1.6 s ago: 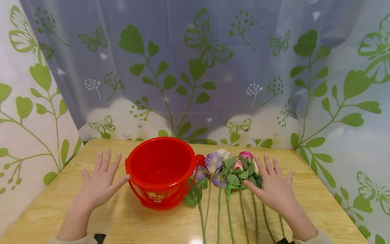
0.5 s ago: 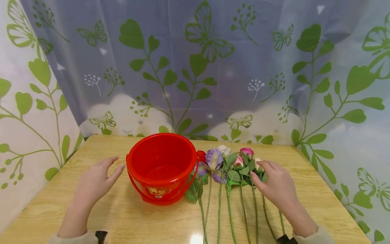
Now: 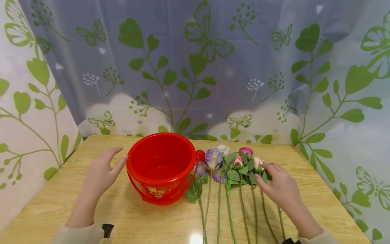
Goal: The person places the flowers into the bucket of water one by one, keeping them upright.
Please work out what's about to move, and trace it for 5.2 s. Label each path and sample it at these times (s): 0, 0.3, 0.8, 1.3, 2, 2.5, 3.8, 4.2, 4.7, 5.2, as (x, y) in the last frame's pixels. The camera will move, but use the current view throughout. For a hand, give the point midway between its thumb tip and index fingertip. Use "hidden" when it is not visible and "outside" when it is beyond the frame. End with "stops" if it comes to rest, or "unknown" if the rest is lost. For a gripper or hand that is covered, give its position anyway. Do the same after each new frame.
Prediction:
red rose: (279, 211) (279, 211) (279, 211) (279, 211) (279, 211) (279, 196) (280, 192) (283, 187) (291, 181) (284, 169)
left hand: (129, 151) (134, 148) (140, 146) (140, 147) stops
right hand: (255, 168) (258, 170) (266, 177) (271, 185) (272, 189) (273, 190) (273, 194) (276, 188) (282, 176) (279, 163)

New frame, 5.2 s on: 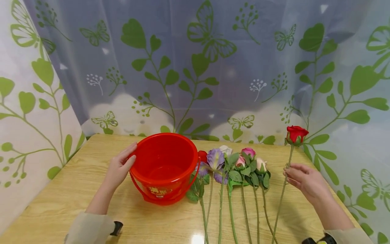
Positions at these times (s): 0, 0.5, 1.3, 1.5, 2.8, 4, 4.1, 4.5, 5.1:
red rose: (287, 172) (276, 160) (253, 138) (248, 132) (218, 121) (182, 136) (181, 137) (180, 137) (175, 138)
right hand: (282, 164) (273, 151) (250, 133) (247, 127) (219, 117) (182, 133) (181, 134) (179, 135) (174, 138)

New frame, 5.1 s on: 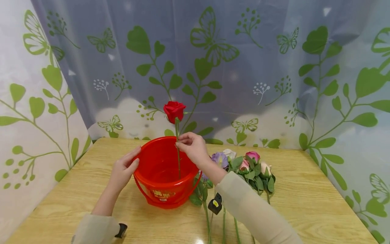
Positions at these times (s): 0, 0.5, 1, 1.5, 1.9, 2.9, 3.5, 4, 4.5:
red rose: (177, 141) (177, 141) (176, 142) (162, 143) stops
right hand: (178, 141) (177, 141) (177, 142) (180, 142) (191, 145) (244, 170) (259, 178) (265, 185) (268, 194)

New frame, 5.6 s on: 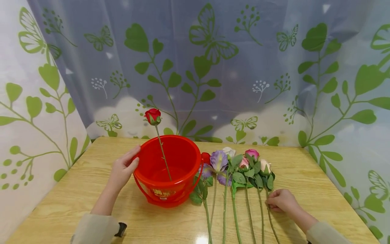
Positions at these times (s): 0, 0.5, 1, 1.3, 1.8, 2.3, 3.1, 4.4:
pale peach rose: (268, 195) (270, 194) (277, 185) (276, 178) (271, 169) (261, 159) (240, 145) (235, 110)
right hand: (264, 198) (268, 195) (271, 183) (270, 176) (266, 165) (255, 156) (237, 143) (232, 108)

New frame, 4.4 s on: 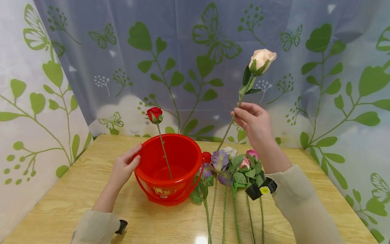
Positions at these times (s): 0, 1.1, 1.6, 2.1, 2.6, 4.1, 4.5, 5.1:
pale peach rose: (237, 110) (200, 126) (189, 136) (187, 138) (184, 138) (173, 140) stops
right hand: (234, 108) (198, 129) (188, 142) (186, 146) (184, 147) (208, 153) (222, 160) (240, 168)

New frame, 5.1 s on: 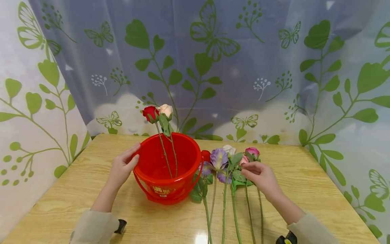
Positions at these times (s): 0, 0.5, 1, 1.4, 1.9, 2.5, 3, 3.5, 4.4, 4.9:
deep pink rose: (258, 188) (258, 188) (258, 188) (258, 188) (258, 188) (258, 188) (258, 189) (259, 188) (266, 177) (265, 170)
right hand: (240, 166) (251, 173) (255, 179) (258, 183) (258, 187) (256, 187) (256, 187) (258, 186) (264, 174) (263, 165)

